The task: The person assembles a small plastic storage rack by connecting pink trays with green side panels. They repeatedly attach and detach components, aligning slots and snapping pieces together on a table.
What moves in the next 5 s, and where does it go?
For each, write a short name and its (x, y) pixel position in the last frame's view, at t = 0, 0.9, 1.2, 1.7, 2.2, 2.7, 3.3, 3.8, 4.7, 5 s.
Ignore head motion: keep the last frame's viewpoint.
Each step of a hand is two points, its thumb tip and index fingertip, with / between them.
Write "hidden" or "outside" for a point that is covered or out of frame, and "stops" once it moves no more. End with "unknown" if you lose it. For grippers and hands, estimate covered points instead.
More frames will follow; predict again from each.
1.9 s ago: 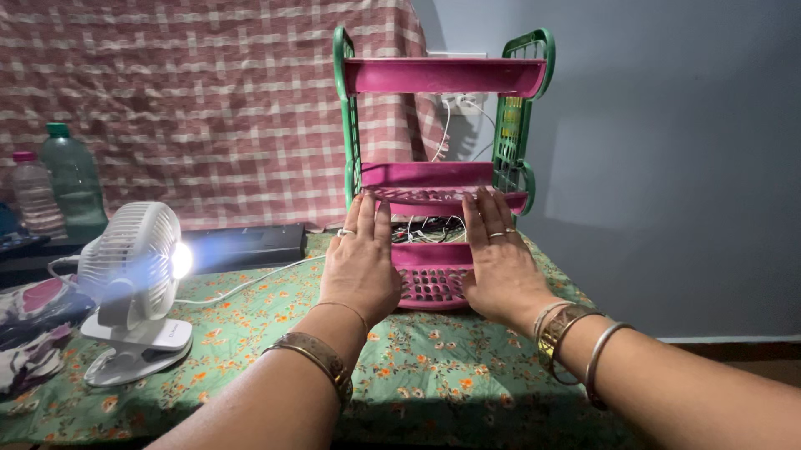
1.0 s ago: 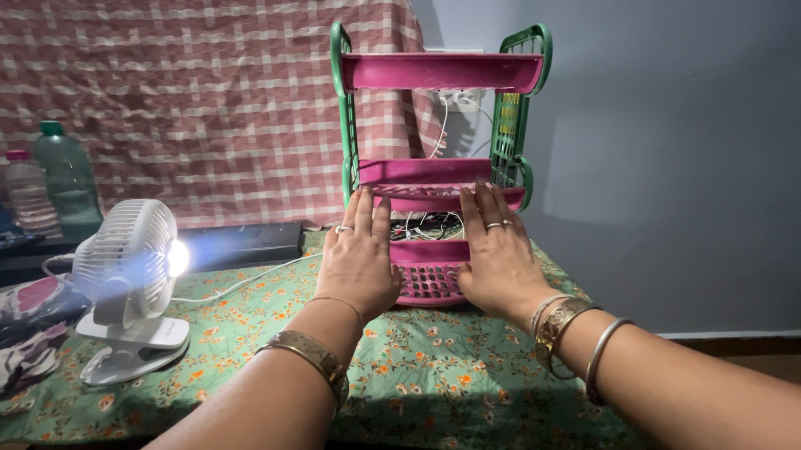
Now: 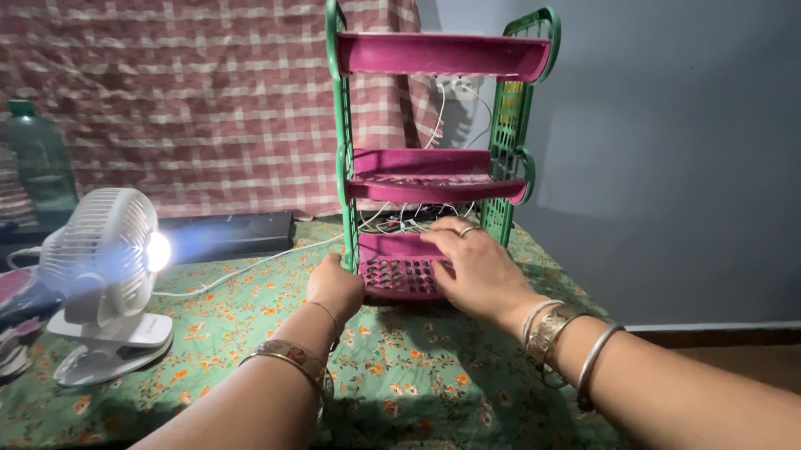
pink and green plastic rack: (433, 169) (435, 182) (433, 181) (434, 179) (437, 176) (443, 178) (440, 178) (454, 180) (464, 183) (467, 183)
pink perforated plastic tray: (419, 271) (431, 275) (430, 273) (432, 273) (431, 270) (438, 271) (437, 270) (435, 273) (440, 271) (446, 271)
left hand: (353, 278)/(337, 255) (359, 288)/(348, 284) (357, 286)/(349, 285) (358, 286)/(349, 286) (356, 288)/(349, 288) (357, 281)/(348, 281) (381, 267)/(343, 261) (382, 248)/(350, 226) (367, 214)/(372, 213) (361, 204)/(391, 225)
right hand: (436, 266)/(426, 237) (399, 307)/(391, 295) (402, 304)/(394, 294) (403, 305)/(395, 291) (403, 300)/(396, 289) (408, 294)/(399, 284) (381, 301)/(397, 281) (385, 258)/(394, 232) (391, 244)/(384, 236) (396, 249)/(386, 235)

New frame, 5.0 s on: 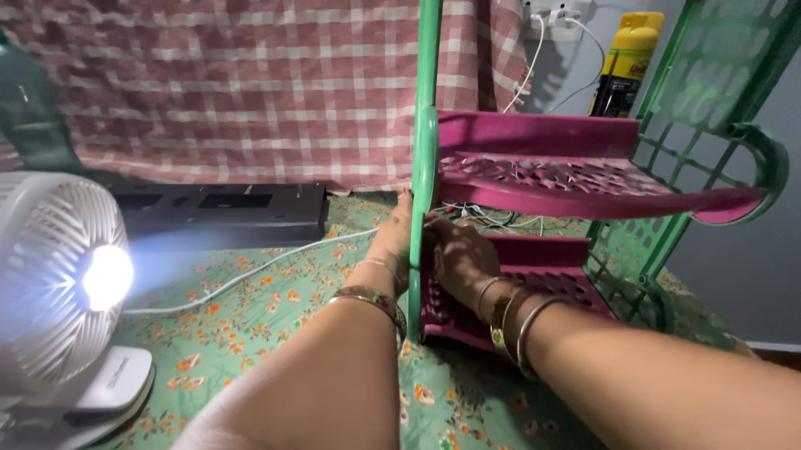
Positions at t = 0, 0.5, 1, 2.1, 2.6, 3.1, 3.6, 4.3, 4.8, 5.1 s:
pink and green plastic rack: (557, 169) (561, 171) (565, 167) (536, 165) (515, 214) (519, 222) (525, 220) (526, 222) (529, 228) (536, 230)
pink perforated plastic tray: (513, 288) (523, 295) (521, 289) (522, 338) (521, 358) (544, 378) (547, 365) (544, 361) (569, 386) (561, 364)
left hand: (400, 187)/(438, 215) (399, 188)/(426, 224) (388, 202)/(419, 214) (401, 251)/(402, 250) (388, 241)/(395, 270) (368, 366)/(353, 331) (377, 381)/(342, 319) (380, 415)/(358, 355) (383, 414)/(356, 338) (398, 386)/(327, 301)
right hand: (444, 248)/(431, 228) (438, 243)/(436, 237) (441, 244)/(447, 221) (550, 394)/(441, 319) (502, 337)/(453, 272) (427, 320)/(450, 249) (433, 296)/(456, 256) (432, 283)/(457, 251) (460, 288)/(470, 230) (748, 237)/(737, 216)

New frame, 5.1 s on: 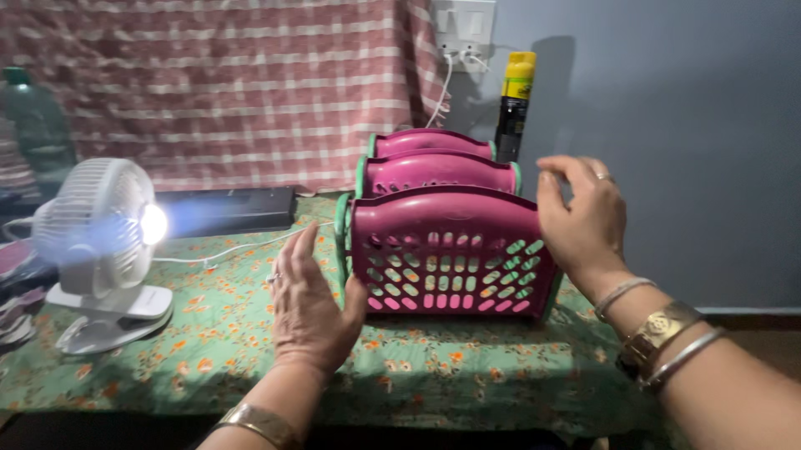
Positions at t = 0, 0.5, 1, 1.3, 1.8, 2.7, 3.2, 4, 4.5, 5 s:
pink perforated plastic tray: (451, 255) (440, 250) (423, 252) (433, 254) stops
left hand: (356, 278)/(310, 220) (567, 273)/(521, 199) (582, 283)/(536, 202) (572, 291)/(546, 188) (571, 290)/(533, 204) (578, 291)/(525, 231) (575, 290)/(529, 221) (568, 278)/(531, 219) (556, 256)/(533, 224) (553, 253)/(531, 227)
right hand: (545, 174)/(544, 164) (581, 198)/(562, 195) (541, 175)/(520, 200) (553, 162)/(525, 202) (544, 162)/(524, 201) (543, 174)/(524, 196) (541, 173)/(532, 197) (553, 192)/(538, 204) (567, 208)/(558, 215) (558, 208)/(555, 220)

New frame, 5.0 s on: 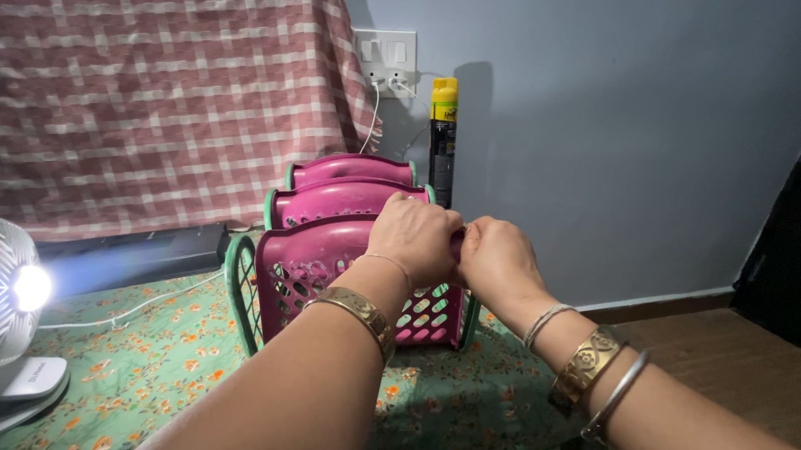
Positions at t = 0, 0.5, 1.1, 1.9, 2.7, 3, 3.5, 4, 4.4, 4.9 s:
pink and green plastic rack: (350, 205) (339, 206) (333, 211) (329, 216) (345, 202) (348, 200) (341, 197) (341, 194) (337, 196) (340, 214)
pink perforated plastic tray: (355, 285) (356, 284) (360, 278) (348, 283) (366, 266) (366, 256) (354, 254) (364, 253) (362, 255) (361, 275)
left hand: (467, 271)/(445, 247) (482, 286)/(448, 243) (335, 263)/(307, 225) (385, 306)/(270, 323) (416, 270)/(378, 309) (412, 266)/(366, 314) (378, 262)/(387, 294) (384, 255)/(381, 293) (379, 268)/(386, 298) (362, 289)/(344, 288)
right hand: (469, 227)/(470, 238) (478, 218)/(477, 233) (472, 275)/(490, 261) (452, 328)/(459, 312) (471, 301)/(479, 289) (476, 312)/(486, 282) (463, 312)/(464, 294) (461, 320)/(467, 333) (463, 314)/(468, 324) (463, 325)/(497, 273)

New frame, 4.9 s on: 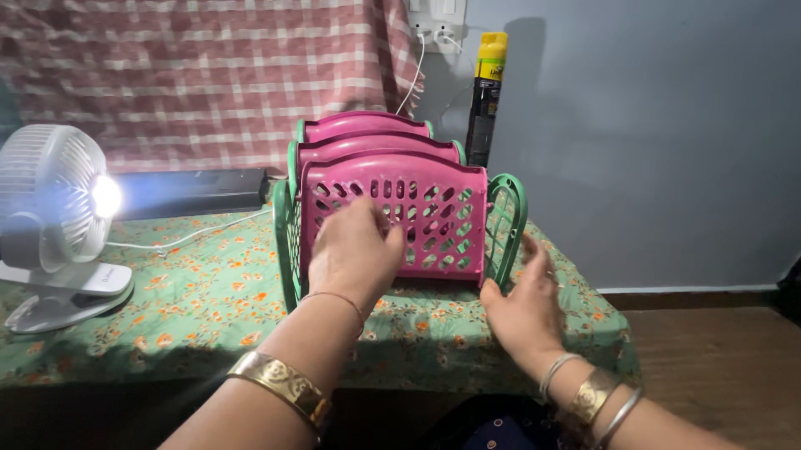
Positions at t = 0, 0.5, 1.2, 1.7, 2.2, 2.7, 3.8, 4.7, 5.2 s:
pink and green plastic rack: (378, 160) (375, 157) (355, 152) (340, 151) (339, 145) (384, 158) (394, 170) (409, 171) (416, 163)
pink perforated plastic tray: (394, 220) (391, 218) (339, 212) (324, 208) (320, 198) (344, 213) (353, 216) (363, 215) (385, 214)
left hand: (394, 233)/(376, 231) (368, 236)/(344, 186) (390, 232)/(292, 186) (402, 265)/(311, 225) (384, 268)/(344, 227) (404, 284)/(362, 239) (408, 298)/(350, 254) (402, 280)/(350, 247) (406, 255)/(389, 249)
right hand: (489, 281)/(529, 234) (466, 248)/(495, 182) (448, 249)/(441, 232) (427, 207)/(424, 243) (428, 204)/(415, 224) (441, 243)/(446, 258) (425, 301)/(414, 279) (434, 299)/(424, 280) (432, 290)/(449, 269)

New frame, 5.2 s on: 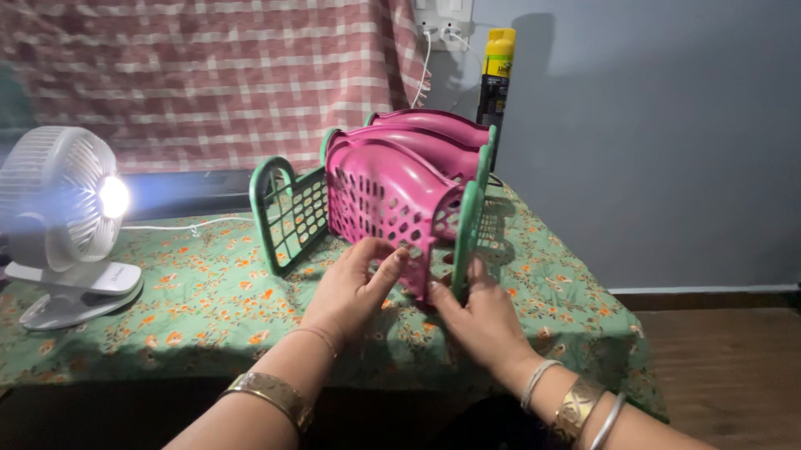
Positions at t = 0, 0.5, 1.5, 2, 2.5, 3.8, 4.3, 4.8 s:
pink and green plastic rack: (419, 162) (398, 167) (407, 168) (394, 196) (421, 191) stops
pink perforated plastic tray: (388, 212) (371, 214) (368, 218) (346, 152) (246, 232) (224, 269) (222, 256) (202, 257)
small white fan with light: (60, 217) (60, 217) (60, 217) (60, 217) (60, 217) (76, 218) (86, 215) (70, 219)
left hand: (409, 253)/(393, 248) (259, 189)/(200, 174) (317, 190)/(304, 175) (280, 134)/(297, 193) (73, 198)/(192, 245) (161, 283)/(150, 282) (160, 280)/(146, 281) (95, 272)/(2, 274)
right hand: (435, 288)/(453, 268) (436, 245)/(478, 193) (392, 241)/(417, 179) (382, 143)/(411, 62) (156, 298)/(53, 219) (244, 325)/(223, 325) (236, 311)/(213, 305) (170, 307)/(200, 281)

